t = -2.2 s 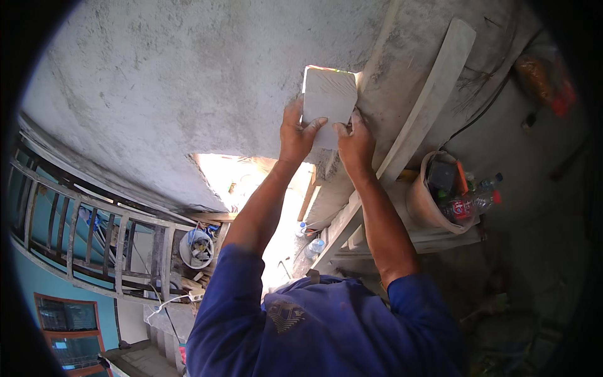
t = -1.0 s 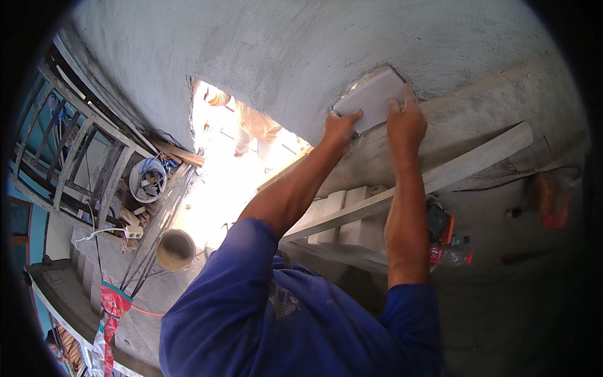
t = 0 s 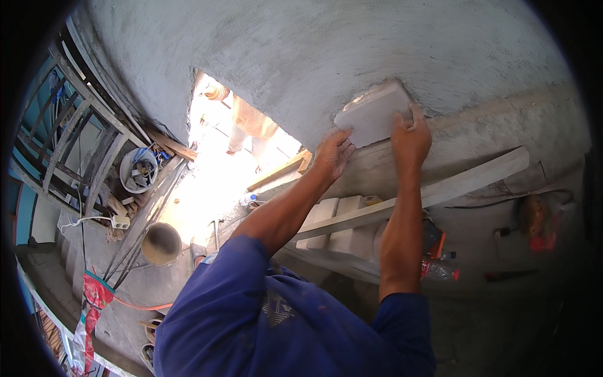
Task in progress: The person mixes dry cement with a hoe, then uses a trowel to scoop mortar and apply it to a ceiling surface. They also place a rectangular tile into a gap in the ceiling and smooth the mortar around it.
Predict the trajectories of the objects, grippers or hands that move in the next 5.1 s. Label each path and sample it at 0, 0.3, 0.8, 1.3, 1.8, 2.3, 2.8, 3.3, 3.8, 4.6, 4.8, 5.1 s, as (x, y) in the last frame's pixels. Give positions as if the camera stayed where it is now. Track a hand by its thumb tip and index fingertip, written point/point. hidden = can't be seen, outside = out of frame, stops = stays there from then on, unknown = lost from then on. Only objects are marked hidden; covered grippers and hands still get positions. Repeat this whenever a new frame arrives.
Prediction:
light gray cut concrete block: (373, 115) (356, 140) (249, 198) (240, 177) (224, 172) hidden hidden hidden hidden hidden hidden hidden
left hand: (345, 128)/(346, 126) (309, 132)/(328, 139) (220, 204)/(228, 204) (218, 182)/(223, 188) (216, 179)/(213, 183) (222, 325)/(220, 331) (237, 315)/(232, 315) (220, 315)/(217, 313) (220, 314)/(215, 313) (252, 325)/(244, 325) (243, 323)/(234, 321) (235, 319)/(226, 317)
right hand: (397, 115)/(410, 106) (374, 151)/(382, 141) (276, 226)/(278, 211) (286, 281)/(288, 274) (294, 291)/(295, 286) (306, 290)/(305, 284) (280, 280)/(275, 271) (304, 287)/(301, 277) (335, 261)/(338, 252) (296, 303)/(295, 296) (292, 308)/(292, 302) (276, 306)/(277, 302)

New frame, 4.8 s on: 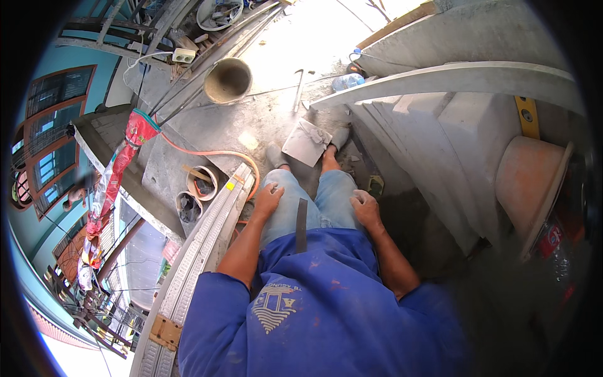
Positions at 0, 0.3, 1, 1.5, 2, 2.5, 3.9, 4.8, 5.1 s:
white concrete block with chipped edge: (306, 142) (306, 142) (308, 139) (313, 130) (310, 166) (354, 198) (481, 230) (476, 229) (476, 229)
left hand: (283, 189)/(275, 184) (279, 181)/(271, 177) (299, 152)/(285, 148) (303, 131)/(291, 134) (299, 170)/(287, 169) (316, 176)/(313, 173) (276, 240)/(265, 229) (320, 261)/(308, 247) (321, 249)/(310, 236)
right hand: (352, 198)/(356, 190) (336, 187)/(339, 184) (315, 157)/(319, 162) (330, 143)/(328, 149) (333, 176)/(327, 181) (366, 204)/(346, 199) (472, 227)/(462, 218) (371, 236)/(369, 232) (389, 232)/(388, 228)

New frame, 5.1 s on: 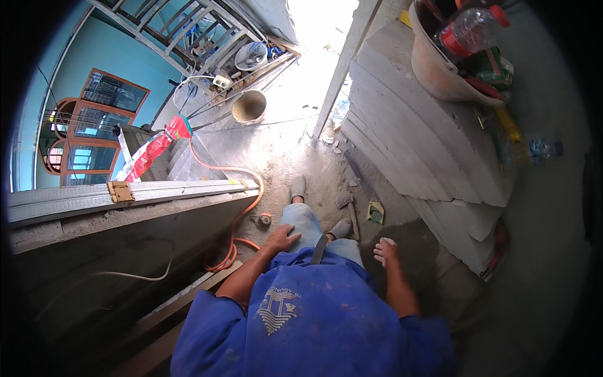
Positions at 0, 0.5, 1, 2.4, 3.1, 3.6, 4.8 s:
beige bucket with brown residue: (249, 107) (249, 107) (248, 106) (328, 176) (392, 233) (405, 265) (404, 262)
left hand: (300, 235)/(292, 226) (264, 156)/(264, 163) (246, 124)/(248, 132) (299, 168)/(293, 169) (364, 219)/(362, 217) (388, 247)/(384, 249) (347, 291)/(349, 285)
right hand: (381, 238)/(381, 238) (349, 248)/(349, 251) (311, 206)/(314, 214) (309, 287)/(308, 286) (316, 306)/(313, 303) (321, 348)/(321, 347) (357, 359)/(357, 354)

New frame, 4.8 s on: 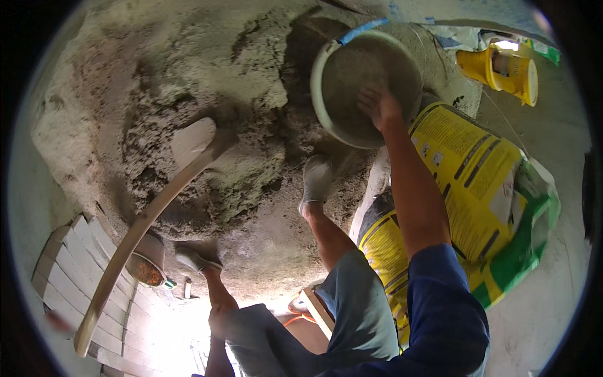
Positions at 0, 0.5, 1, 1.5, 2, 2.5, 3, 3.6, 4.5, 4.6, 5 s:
hoe with wooden handle: (151, 212) (151, 212) (151, 212) (151, 212) (151, 256) (191, 176) (247, 213) (211, 151) (239, 69) (240, 119) (252, 231)
left hand: (226, 310)/(222, 304) (239, 314)/(233, 313) (246, 313)/(240, 314) (217, 310)/(195, 288) (130, 334)/(119, 321) (232, 292)/(226, 283) (298, 316)/(290, 306) (236, 269)/(236, 265) (231, 217)/(231, 202) (242, 263)/(238, 245) (299, 336)/(293, 327)
right hand: (382, 83)/(370, 86) (335, 65)/(315, 78) (316, 74)/(307, 72) (373, 72)/(353, 69) (181, 192)/(188, 192) (124, 187)/(132, 182) (217, 239)/(224, 221) (165, 154)/(180, 139) (184, 64)/(208, 51) (192, 94)/(215, 84) (223, 249)/(230, 236)

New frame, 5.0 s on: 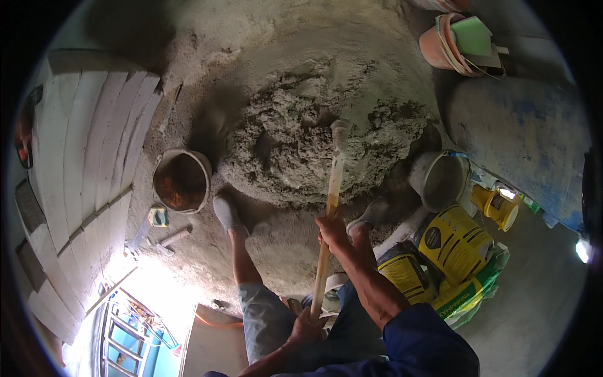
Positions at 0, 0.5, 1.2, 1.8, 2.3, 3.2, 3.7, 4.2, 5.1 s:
hoe with wooden handle: (330, 219) (313, 152) (326, 125) (357, 169) (337, 204) (410, 174) (309, 230) (398, 168) (395, 179)
left hand: (327, 318)/(318, 311) (338, 256)/(332, 254) (321, 216)/(310, 196) (350, 254)/(340, 237) (342, 299)/(335, 290) (393, 242)/(383, 231) (282, 322)/(278, 314) (398, 245)/(390, 235) (416, 252)/(411, 237)
right hand: (319, 216)/(328, 211) (295, 151)/(303, 141) (316, 102)/(321, 106) (356, 156)/(368, 154) (335, 193)/(342, 194) (413, 149)/(413, 153) (313, 220)/(315, 224) (428, 184)/(414, 187) (432, 161)/(420, 157)

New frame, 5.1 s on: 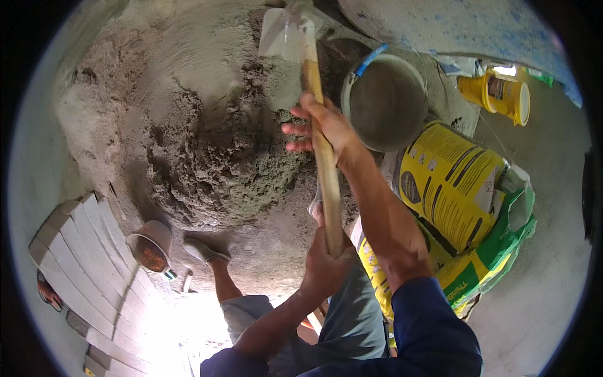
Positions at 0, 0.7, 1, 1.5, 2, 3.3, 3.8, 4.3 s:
hoe with wooden handle: (321, 137) (382, 76) (387, 95) (335, 182) (265, 273) (286, 242) (356, 87) (371, 177)
left hand: (346, 247)/(331, 229) (446, 194)/(429, 167) (458, 214)/(444, 189) (360, 304)/(357, 279) (272, 359)/(268, 346) (282, 332)/(276, 318) (338, 305)/(328, 282) (273, 323)/(265, 305)
right hand: (312, 102)/(311, 102) (345, 49)/(352, 23) (358, 75)/(360, 47) (326, 147)/(333, 125) (256, 267)/(273, 239) (271, 256)/(277, 253) (350, 99)/(356, 78) (367, 193)/(368, 167)

